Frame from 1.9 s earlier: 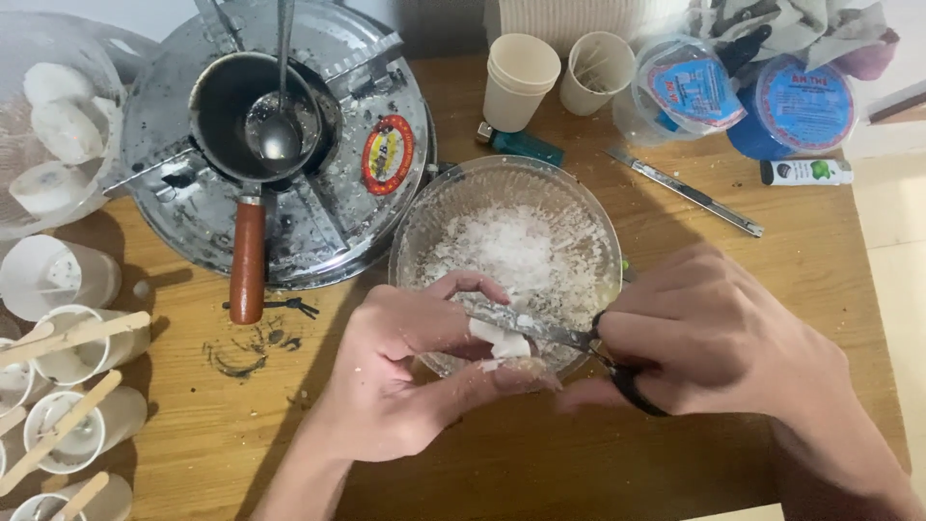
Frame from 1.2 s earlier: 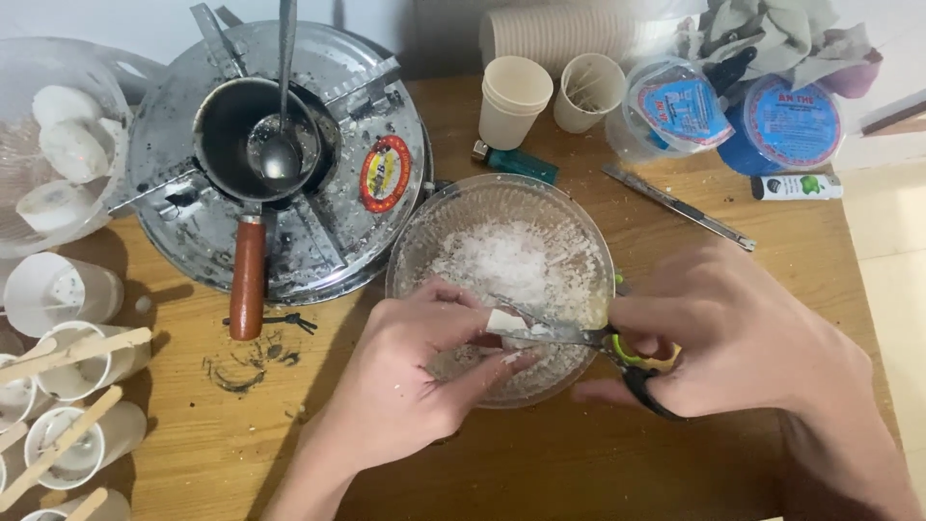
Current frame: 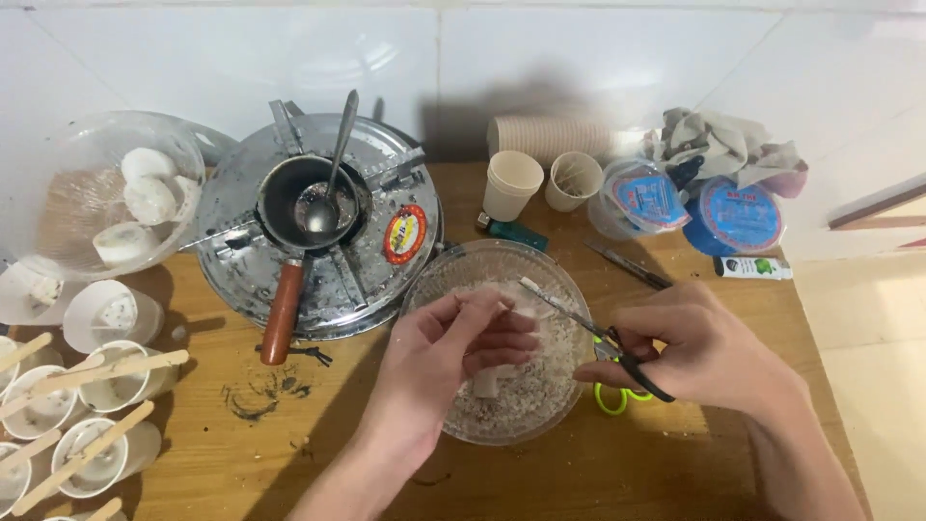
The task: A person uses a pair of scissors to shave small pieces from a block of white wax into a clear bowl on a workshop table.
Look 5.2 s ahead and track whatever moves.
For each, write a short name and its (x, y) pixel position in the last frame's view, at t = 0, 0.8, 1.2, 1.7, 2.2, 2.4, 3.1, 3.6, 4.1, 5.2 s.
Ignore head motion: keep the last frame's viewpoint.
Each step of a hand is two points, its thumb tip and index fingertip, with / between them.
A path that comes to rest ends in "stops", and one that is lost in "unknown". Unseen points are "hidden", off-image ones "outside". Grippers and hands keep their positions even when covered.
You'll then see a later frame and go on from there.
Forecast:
black-handled scissors: (600, 340) (569, 350) (548, 407) (536, 418) (523, 422) (532, 419) (516, 424) (541, 436) (534, 434) (517, 418)
white wax piece: (485, 297) (490, 265) (491, 285) (494, 308) (494, 305) (500, 324) (491, 327) (498, 343) (494, 336) (482, 326)
left hand: (490, 290)/(517, 317) (480, 268)/(502, 301) (490, 295)/(496, 335) (501, 316)/(494, 352) (499, 316)/(492, 338) (504, 338)/(490, 370) (492, 336)/(479, 372) (491, 343)/(492, 371) (486, 336)/(488, 364) (485, 335)/(483, 369)
right hand: (580, 377)/(661, 360) (529, 381)/(609, 392) (527, 426)/(589, 460) (527, 439)/(580, 469) (509, 452)/(573, 479) (506, 455)/(587, 478) (505, 460)/(570, 482) (503, 478)/(597, 487) (497, 467)/(582, 492) (512, 434)/(562, 469)

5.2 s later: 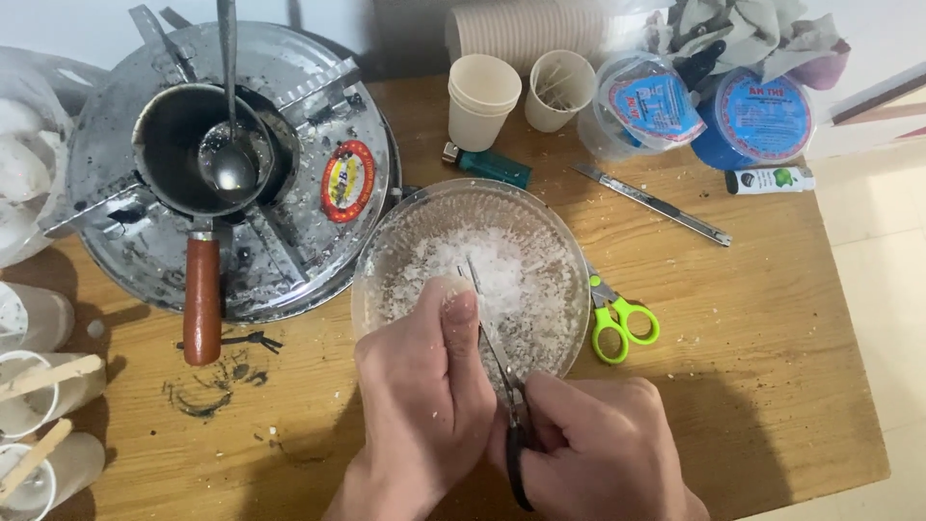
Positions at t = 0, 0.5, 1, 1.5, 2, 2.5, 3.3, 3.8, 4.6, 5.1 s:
black-handled scissors: (508, 391) (508, 390) (521, 412) (518, 412) (522, 407) (517, 413) (516, 407) (521, 401) (524, 396) (508, 403)
white wax piece: (456, 291) (460, 288) (444, 292) (446, 289) (445, 284) (452, 288) (464, 294) (478, 312) (479, 305) (440, 274)
left hand: (460, 304)/(463, 341) (457, 299)/(466, 353) (454, 301)/(471, 355) (456, 301)/(468, 352) (448, 299)/(487, 357) (456, 299)/(466, 353) (462, 307)/(467, 355) (477, 321)/(479, 366) (479, 312)/(488, 365) (443, 288)/(454, 345)
right hand: (504, 409)/(564, 449) (505, 397)/(565, 452) (496, 446)/(587, 471) (496, 429)/(584, 462) (497, 438)/(594, 461) (491, 428)/(585, 459) (492, 422)/(587, 459) (501, 431)/(591, 457) (506, 420)/(592, 448) (492, 420)/(577, 458)

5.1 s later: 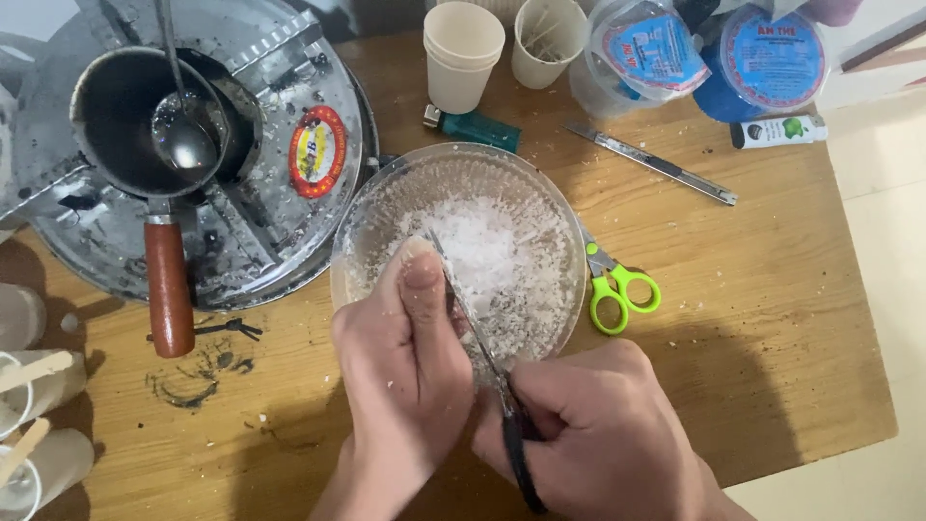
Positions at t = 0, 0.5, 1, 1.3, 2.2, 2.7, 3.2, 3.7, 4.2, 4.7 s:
black-handled scissors: (501, 384) (508, 382) (505, 375) (525, 374) (503, 386) (501, 391) (514, 386) (542, 416) (574, 399) (526, 384)
white wax piece: (418, 250) (445, 276) (444, 269) (445, 286) (429, 252) (434, 261) (369, 276) (433, 303) (348, 225) (433, 260)
left hand: (421, 265)/(439, 327) (454, 293)/(469, 341) (439, 280)/(462, 340) (426, 274)/(460, 361) (429, 263)/(456, 339) (439, 270)/(450, 341) (370, 287)/(443, 329) (447, 328)/(439, 406) (343, 248)/(387, 285) (434, 274)/(472, 340)
right hand: (484, 402)/(574, 440) (489, 411)/(583, 439) (484, 399)/(585, 435) (495, 425)/(605, 437) (480, 414)/(580, 441) (478, 411)/(574, 444) (497, 420)/(597, 448) (530, 465)/(604, 467) (558, 468)/(584, 464) (488, 428)/(591, 447)

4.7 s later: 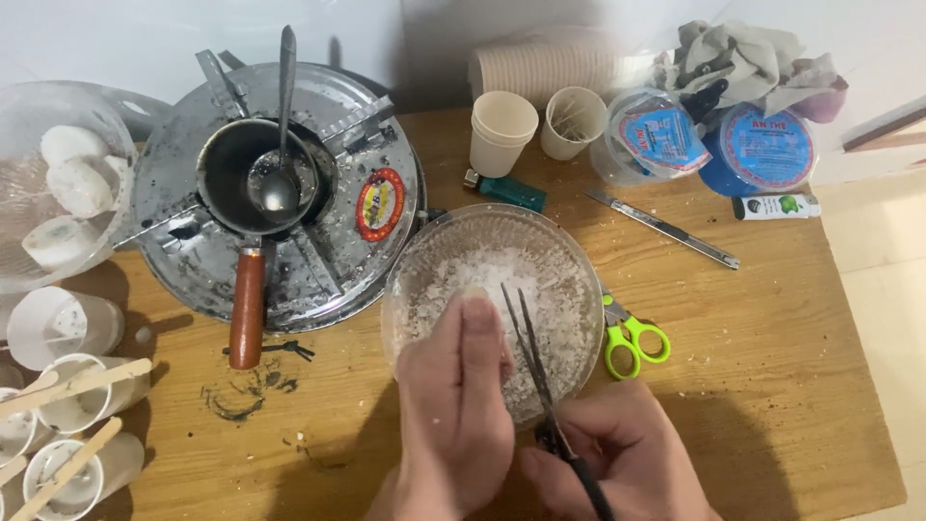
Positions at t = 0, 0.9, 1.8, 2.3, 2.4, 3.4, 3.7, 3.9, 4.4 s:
white wax piece: (482, 300) (496, 307) (499, 315) (498, 314) (496, 314) (501, 318) (496, 330) (508, 331) (496, 317)
left hand: (483, 310)/(509, 368) (500, 317)/(509, 362) (507, 326)/(509, 367) (505, 323)/(511, 350) (501, 322)/(509, 352) (508, 322)/(516, 370) (493, 328)/(489, 393) (508, 332)/(502, 410) (498, 326)/(502, 398)
right hand: (515, 453)/(607, 476) (531, 430)/(602, 467) (531, 435)/(613, 468) (522, 433)/(602, 469) (523, 436)/(602, 472) (522, 421)/(615, 461) (546, 444)/(642, 458) (543, 459)/(641, 462) (543, 453)/(629, 460)

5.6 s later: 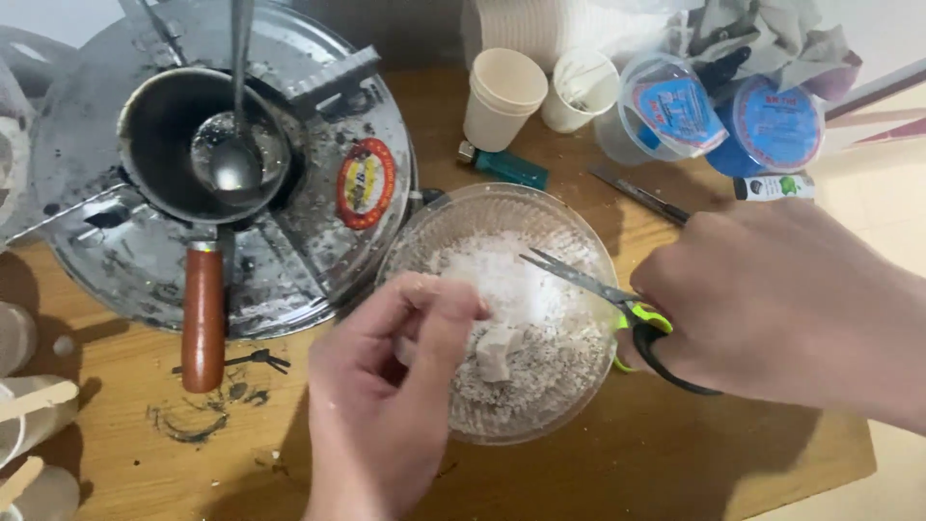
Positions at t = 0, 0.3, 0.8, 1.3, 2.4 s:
black-handled scissors: (625, 304) (599, 285) (619, 285) (625, 281) (605, 275)
left hand: (475, 299)/(491, 328) (470, 308)/(470, 324) (472, 310)/(479, 324) (477, 305)/(477, 324) (496, 312)/(494, 330)
right hand: (652, 325)/(723, 323) (654, 307)/(701, 296) (641, 312)/(693, 309) (630, 322)/(722, 299) (610, 311)/(694, 302)

